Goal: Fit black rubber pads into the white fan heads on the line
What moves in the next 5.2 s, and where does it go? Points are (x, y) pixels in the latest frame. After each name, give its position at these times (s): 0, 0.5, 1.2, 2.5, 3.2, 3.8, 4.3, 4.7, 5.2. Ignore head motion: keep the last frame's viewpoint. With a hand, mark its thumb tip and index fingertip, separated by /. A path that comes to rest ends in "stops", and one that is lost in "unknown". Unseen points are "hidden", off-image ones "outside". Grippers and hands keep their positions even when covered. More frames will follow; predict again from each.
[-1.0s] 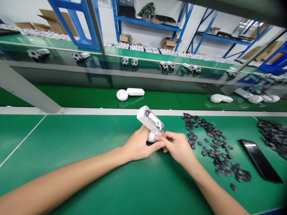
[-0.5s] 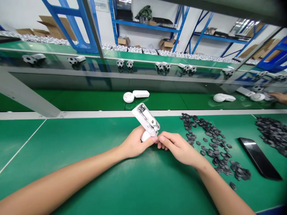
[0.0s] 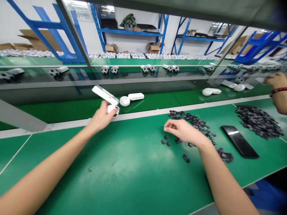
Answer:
white handheld fan: (109, 102) (113, 95) stops
white handheld fan: (131, 99) (138, 98) (136, 97) (146, 126) (137, 145) (136, 147) (134, 151) (130, 148) (131, 142)
black rubber pad: (163, 142) (165, 138) hidden hidden (143, 134) (144, 134) (143, 137) hidden hidden
black rubber pad: hidden hidden hidden hidden hidden hidden hidden (165, 141) (157, 140)
left hand: (117, 110)/(112, 104) (134, 105)/(128, 96) (144, 98)/(137, 89) (136, 110)/(143, 114) (141, 126)/(142, 122) (150, 136)/(142, 124) (149, 138)/(144, 126) (145, 133)/(142, 127) (144, 133)/(141, 119)
right hand: (165, 129)/(166, 131) (166, 140)/(167, 139) (160, 128)/(158, 131) (162, 123)/(158, 123) (144, 135)/(145, 136) (146, 136)/(148, 138) (147, 136)/(149, 138) (165, 140)/(166, 140) (154, 141)/(155, 143)

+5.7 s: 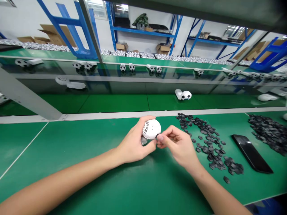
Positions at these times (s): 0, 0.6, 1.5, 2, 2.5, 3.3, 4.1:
white handheld fan: (151, 130) (153, 133) (143, 123) (139, 117) (147, 131) (149, 129) (146, 129)
black rubber pad: hidden hidden (176, 145) (169, 139) (163, 136) (155, 140) hidden
left hand: (158, 142)/(155, 120) (165, 148)/(157, 122) (155, 124)/(152, 120) (149, 124)/(145, 108) (153, 143)/(150, 122) (159, 148)/(153, 125) (154, 141)/(151, 126)
right hand: (158, 137)/(161, 140) (156, 139)/(164, 140) (177, 150)/(177, 147) (169, 137)/(169, 140) (162, 138)/(166, 140) (150, 140)/(161, 146) (195, 165)/(191, 160)

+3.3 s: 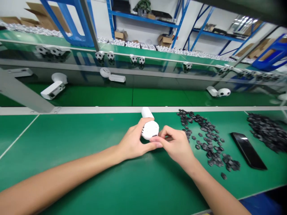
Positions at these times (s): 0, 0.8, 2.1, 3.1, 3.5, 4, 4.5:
white handheld fan: (149, 125) (146, 127) (146, 123) (148, 116) (146, 116) (150, 117) (153, 118)
black rubber pad: hidden (189, 156) (165, 126) (152, 137) hidden hidden hidden
black rubber pad: hidden hidden hidden (170, 128) (170, 128) (170, 126) (153, 134)
left hand: (159, 146)/(153, 121) (154, 138)/(151, 122) (153, 135)/(151, 121) (158, 145)/(155, 131) (150, 130)/(150, 127) (152, 135)/(145, 111) (153, 140)/(154, 124)
right hand: (150, 137)/(162, 143) (193, 162)/(189, 156) (167, 127)/(164, 125) (150, 138)/(158, 144) (175, 121)/(171, 124) (171, 126)/(168, 129) (153, 134)/(155, 136)

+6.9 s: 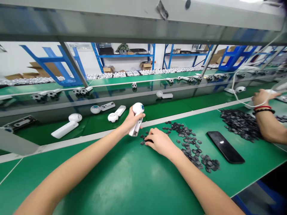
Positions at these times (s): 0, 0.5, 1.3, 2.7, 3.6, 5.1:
white handheld fan: (136, 119) (112, 154) (107, 158) (110, 161) (104, 154) (106, 141)
black rubber pad: hidden (146, 146) (137, 155) (132, 149) hidden hidden
left hand: (144, 115)/(139, 109) (127, 142)/(124, 133) (125, 141)/(125, 137) (134, 150)/(133, 140) (122, 138)/(125, 133) (125, 146)/(125, 136)
right hand: (145, 142)/(144, 140) (148, 142)/(147, 145) (137, 156)/(137, 157) (135, 147)/(136, 150) (135, 145)/(138, 146) (145, 135)/(143, 135)

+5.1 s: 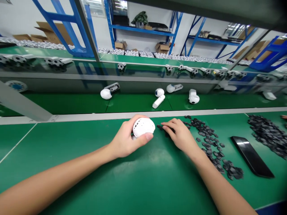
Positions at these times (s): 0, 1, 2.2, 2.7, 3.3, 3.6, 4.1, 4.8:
white handheld fan: (143, 128) (144, 130) (142, 130) (142, 126) (147, 122) (147, 126) (143, 125) (144, 118)
black rubber pad: (160, 127) (154, 141) hidden hidden hidden hidden hidden hidden
black rubber pad: hidden hidden (167, 124) (161, 131) (151, 141) (150, 143) hidden hidden
black rubber pad: hidden hidden hidden hidden hidden hidden (166, 128) (152, 136)
left hand: (152, 135)/(149, 123) (152, 144)/(148, 125) (150, 142)/(149, 127) (151, 140)/(149, 125) (154, 153)/(155, 134) (156, 152)/(154, 137) (149, 136)/(150, 133) (150, 139)/(145, 121)
right hand: (165, 126)/(161, 125) (154, 143)/(157, 146) (170, 126)/(165, 124) (160, 129)/(160, 132) (148, 143)/(152, 147) (147, 144)/(155, 149) (168, 126)/(167, 127) (154, 137)/(156, 139)

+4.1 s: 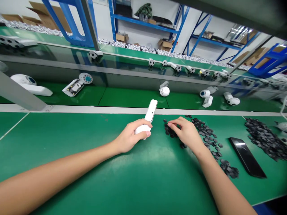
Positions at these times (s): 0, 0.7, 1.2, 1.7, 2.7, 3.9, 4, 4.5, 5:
white handheld fan: (147, 121) (147, 113) (152, 121) (148, 116) (168, 94) stops
white handheld fan: (78, 84) (78, 84) (78, 84) (78, 84) hidden (142, 150) (140, 146) (136, 137) (141, 141)
black rubber pad: (167, 125) (155, 133) (151, 136) hidden hidden hidden hidden hidden hidden
black rubber pad: hidden hidden hidden hidden hidden (166, 121) (166, 120) (160, 124) (153, 129)
left hand: (151, 133)/(151, 129) (152, 135)/(147, 117) (158, 145)/(154, 128) (156, 135)/(154, 128) unknown
right hand: (170, 123)/(168, 124) (156, 133)/(158, 136) (149, 137)/(155, 137) (154, 131)/(152, 139) (164, 118)/(163, 118) (172, 118)/(168, 119) (169, 120)/(166, 119) (162, 122)/(159, 123) (154, 131)/(155, 135)

